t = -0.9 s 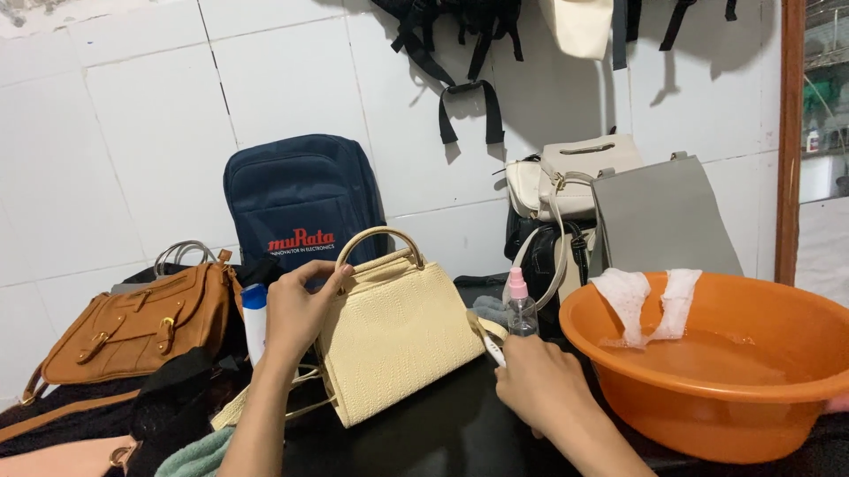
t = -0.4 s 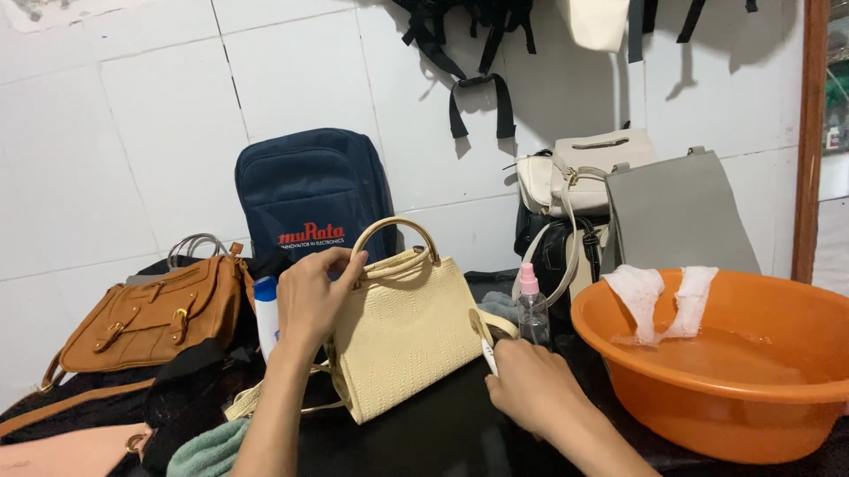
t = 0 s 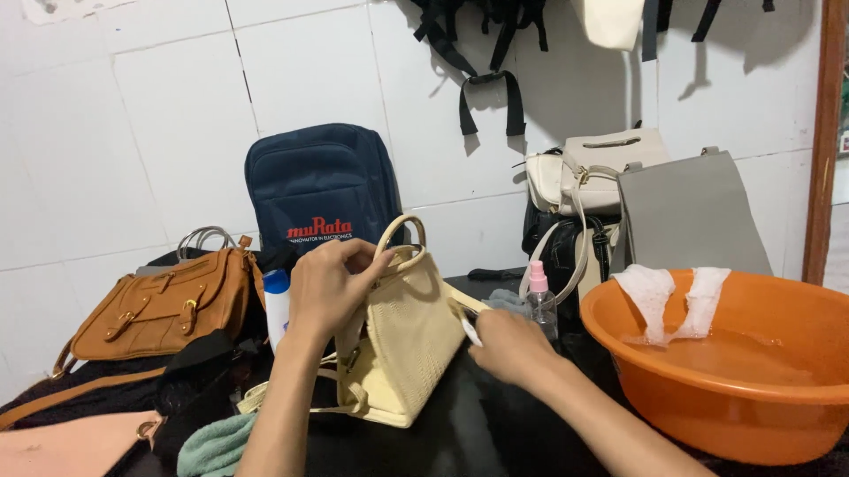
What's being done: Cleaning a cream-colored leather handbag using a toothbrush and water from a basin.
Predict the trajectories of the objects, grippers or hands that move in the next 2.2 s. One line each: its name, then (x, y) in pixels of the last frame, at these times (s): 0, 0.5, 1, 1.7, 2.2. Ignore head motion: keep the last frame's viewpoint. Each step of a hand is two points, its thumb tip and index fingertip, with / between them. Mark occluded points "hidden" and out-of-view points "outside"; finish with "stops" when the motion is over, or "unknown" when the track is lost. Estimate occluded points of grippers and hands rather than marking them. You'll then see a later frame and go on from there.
cream leather handbag: (401, 337) (391, 346) (393, 345) (420, 349) (451, 329)
white toothbrush: (472, 333) (476, 355) (515, 387) (777, 306) (733, 320)
left hand: (390, 254)/(380, 261) (373, 262)/(373, 257) (335, 327)/(340, 282) (380, 327)/(376, 277) (429, 319)/(410, 274)
right hand: (475, 348)/(489, 352) (492, 372)/(491, 365) (539, 415)/(527, 397) (795, 305)/(823, 303) (761, 308)/(761, 320)

